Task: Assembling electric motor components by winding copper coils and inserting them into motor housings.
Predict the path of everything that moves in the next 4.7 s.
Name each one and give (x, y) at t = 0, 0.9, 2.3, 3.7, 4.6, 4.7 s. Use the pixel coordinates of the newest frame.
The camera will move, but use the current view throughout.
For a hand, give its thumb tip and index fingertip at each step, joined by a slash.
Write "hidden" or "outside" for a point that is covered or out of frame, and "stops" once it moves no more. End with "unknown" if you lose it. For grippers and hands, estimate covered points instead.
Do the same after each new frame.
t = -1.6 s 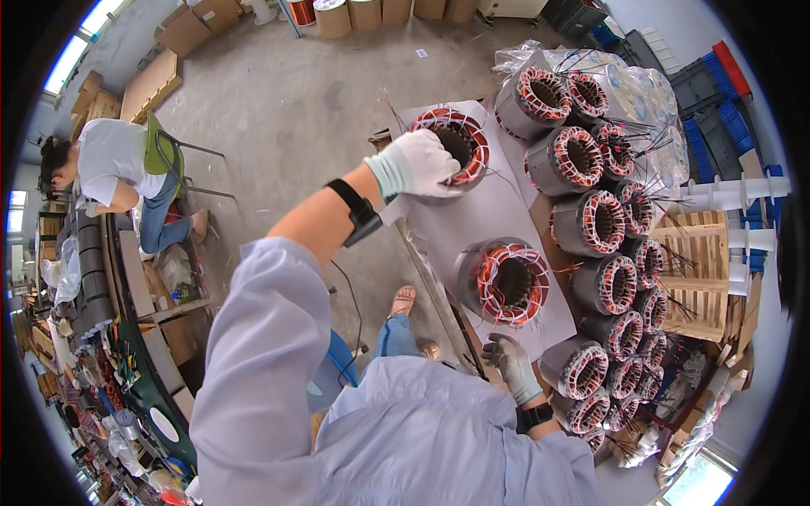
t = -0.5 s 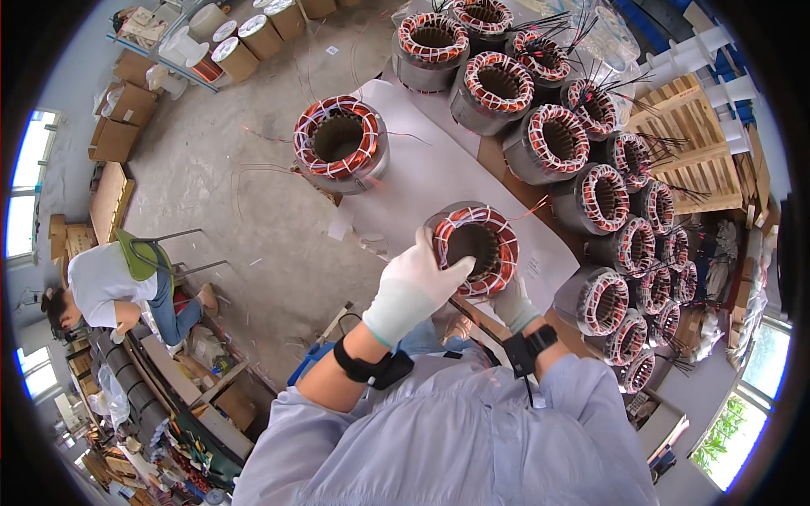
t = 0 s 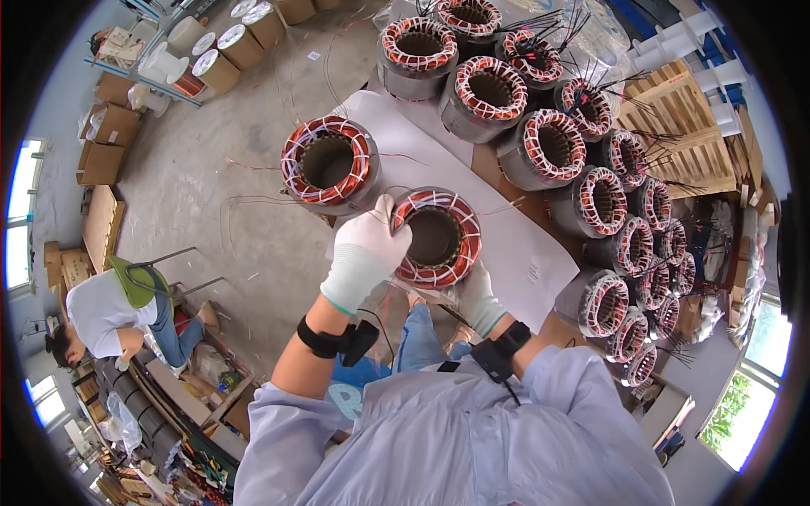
blue chair with lettered cushion: (354, 386) (361, 467) (302, 499) hidden hidden hidden
dark metal stator stand: hidden hidden outside (238, 504) (259, 501) (259, 501)
left hand: (405, 227)/(387, 211) (403, 430)/(402, 423) outside (260, 503)/(255, 504) (275, 493)/(278, 492) (274, 492)/(277, 492)
right hand: (470, 250)/(449, 243) (478, 357)/(471, 360) (263, 487)/(263, 481) (232, 493)/(232, 491) (233, 482)/(233, 485) (231, 482)/(231, 484)

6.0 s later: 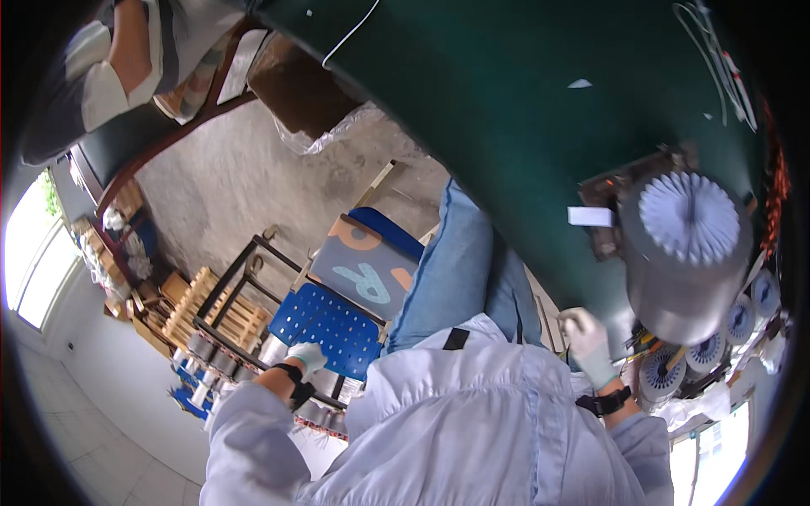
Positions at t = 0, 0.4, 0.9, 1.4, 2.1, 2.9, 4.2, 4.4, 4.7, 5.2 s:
blue chair with lettered cushion: (348, 291) (390, 268) (345, 260) (364, 247) (351, 247) hidden hidden hidden hidden hidden
left hand: (325, 356)/(320, 354) (379, 231)/(391, 219) (424, 211)/(423, 207) (380, 228)/(382, 217) (322, 204)/(317, 189) (424, 144)/(429, 142) (411, 114)/(417, 106) (424, 168)/(437, 166) (421, 194)/(428, 182) (368, 149)/(372, 137)
right hand: (567, 321)/(561, 318) (590, 331)/(579, 330) (576, 327)/(564, 326) (566, 310)/(554, 310) (576, 306)/(564, 306) (560, 316)/(562, 307) (528, 238)/(530, 231) (529, 299)/(531, 285) (603, 357)/(603, 338) (610, 301)/(609, 290)

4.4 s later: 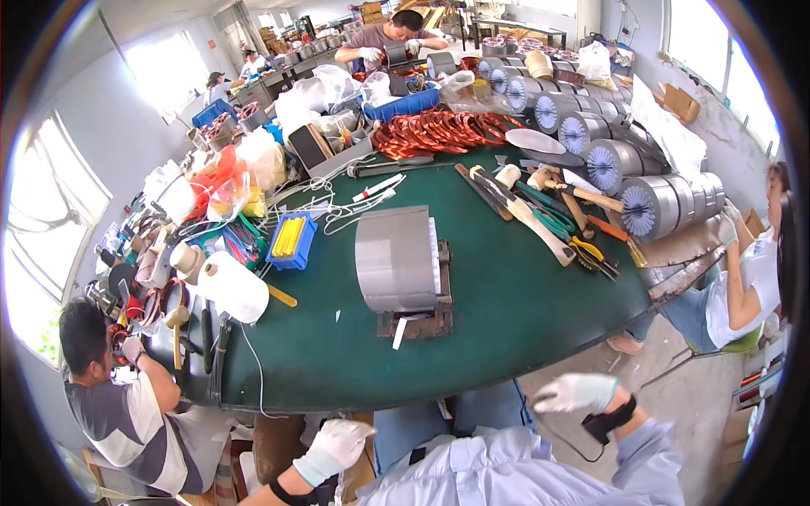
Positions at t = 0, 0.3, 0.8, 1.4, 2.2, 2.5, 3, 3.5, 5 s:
steel stator core with white slot liners: (396, 259) (396, 259) (396, 259) (396, 259) (402, 259) (407, 260) (390, 275) (382, 291) (392, 291)
left hand: (364, 438)/(371, 431) (390, 457)/(389, 448) (363, 477)/(361, 471) outside (367, 264)/(375, 255) (381, 265)/(386, 253) (363, 284)/(377, 274) (371, 294)/(384, 283) (518, 368)/(540, 347)
right hand: (544, 405)/(537, 402) (558, 316)/(544, 320) (541, 315)/(528, 318) (539, 316)/(527, 321) (522, 299)/(512, 303) (453, 268)/(451, 254) (436, 275)/(434, 258) (437, 284)/(437, 268) (466, 279)/(464, 256)

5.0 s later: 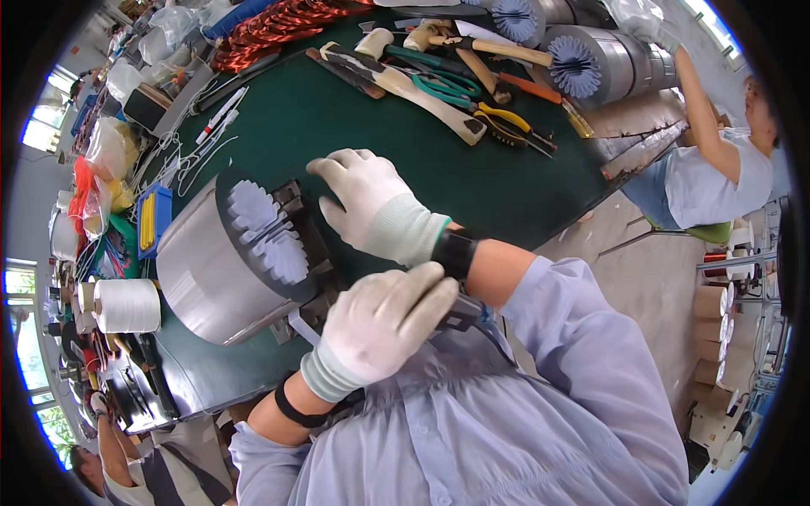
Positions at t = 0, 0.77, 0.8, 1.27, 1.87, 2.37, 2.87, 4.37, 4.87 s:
steel stator core with white slot liners: (232, 258) (232, 258) (232, 258) (253, 263) (226, 270) stops
red paint marker with white barrel: (221, 115) (221, 115) (221, 115) (221, 115) (221, 115) (221, 115) (221, 115) (210, 100) (412, 344)
left hand: (424, 316)/(446, 286) (221, 372)/(201, 353) (187, 355)/(161, 335) (234, 315)/(237, 288) (388, 354)/(409, 342) (417, 345)/(440, 326) (161, 284)/(163, 274) (192, 115)/(187, 117) (322, 383)/(299, 348)
right hand: (329, 200)/(319, 168) (346, 209)/(334, 191) (344, 209)/(333, 190) (304, 207)/(301, 206) (303, 164)/(295, 157) (329, 171)/(314, 161) (353, 201)/(336, 205) (337, 234)/(326, 238) (338, 364)/(308, 351)

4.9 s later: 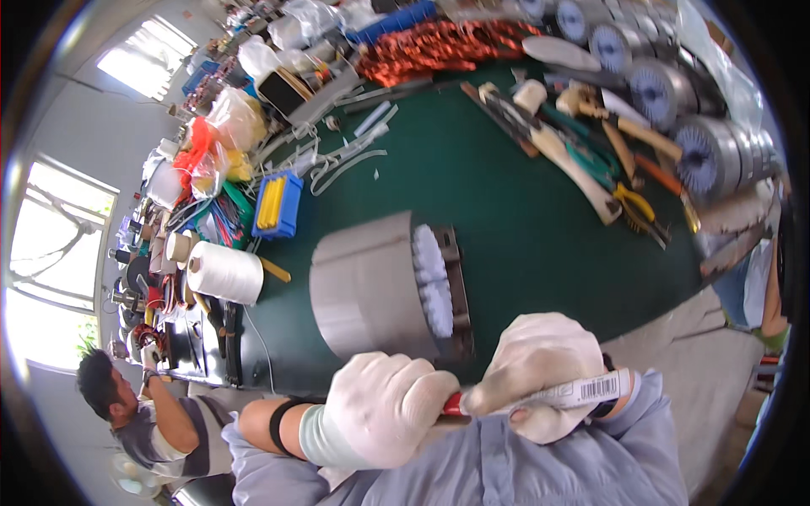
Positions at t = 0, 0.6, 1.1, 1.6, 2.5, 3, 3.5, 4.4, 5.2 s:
white round disc: (561, 53) (561, 53) (561, 53) (561, 53) (561, 53) (561, 53) (561, 53) (569, 60) (579, 68)
red paint marker with white barrel: (538, 397) (505, 294) (508, 294) (502, 302) (529, 376) (300, 152) stops
blue bin of yellow strips: (276, 205) (276, 205) (276, 205) (276, 205) (276, 205) (295, 199) (309, 241) (291, 250) (291, 250)
left hand: (451, 413)/(449, 382) (410, 381)/(374, 354) (401, 385)/(365, 348) (395, 421)/(374, 381) (439, 389)/(431, 361) (309, 186)/(270, 181) (316, 269)/(300, 208) (363, 377)/(342, 347) (363, 374)/(341, 350)
right hand: (506, 406)/(485, 392) (498, 280)/(478, 284) (508, 279)/(489, 287) (501, 294)/(486, 301) (498, 411)/(478, 358) (560, 327)/(540, 326) (717, 134)/(711, 128) (537, 80)/(554, 68) (504, 47)/(517, 39)

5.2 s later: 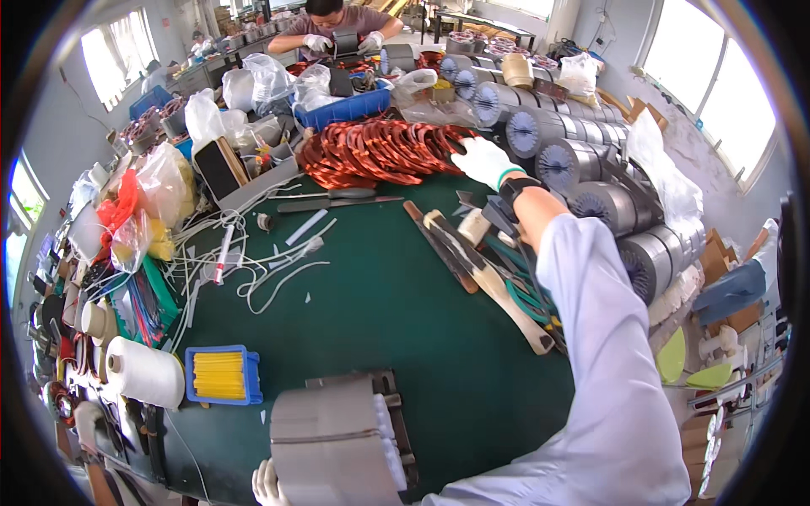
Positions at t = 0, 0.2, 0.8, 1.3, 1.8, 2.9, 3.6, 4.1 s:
copper wire coil: hidden hidden (433, 150) (497, 117) (509, 391) (425, 310) (396, 320) (396, 320)
copper wire coil: hidden hidden (432, 150) (497, 117) (521, 402) (493, 400) (486, 366) (477, 358)
copper wire coil: hidden hidden (432, 150) (497, 117) (520, 401) (495, 401) (455, 396) (469, 455)
left hand: (303, 491)/(279, 470) (328, 494)/(286, 468) (326, 491)/(296, 473) (307, 484)/(287, 460) outside/(446, 500) (452, 275)/(440, 237) (470, 459)/(479, 455) outside
right hand: (456, 158)/(469, 148) (451, 160)/(468, 155) (411, 156)/(422, 155) (555, 110)/(539, 110) (572, 398)/(555, 400) (515, 421)/(500, 403) (522, 356)/(509, 347) (511, 369)/(497, 342)

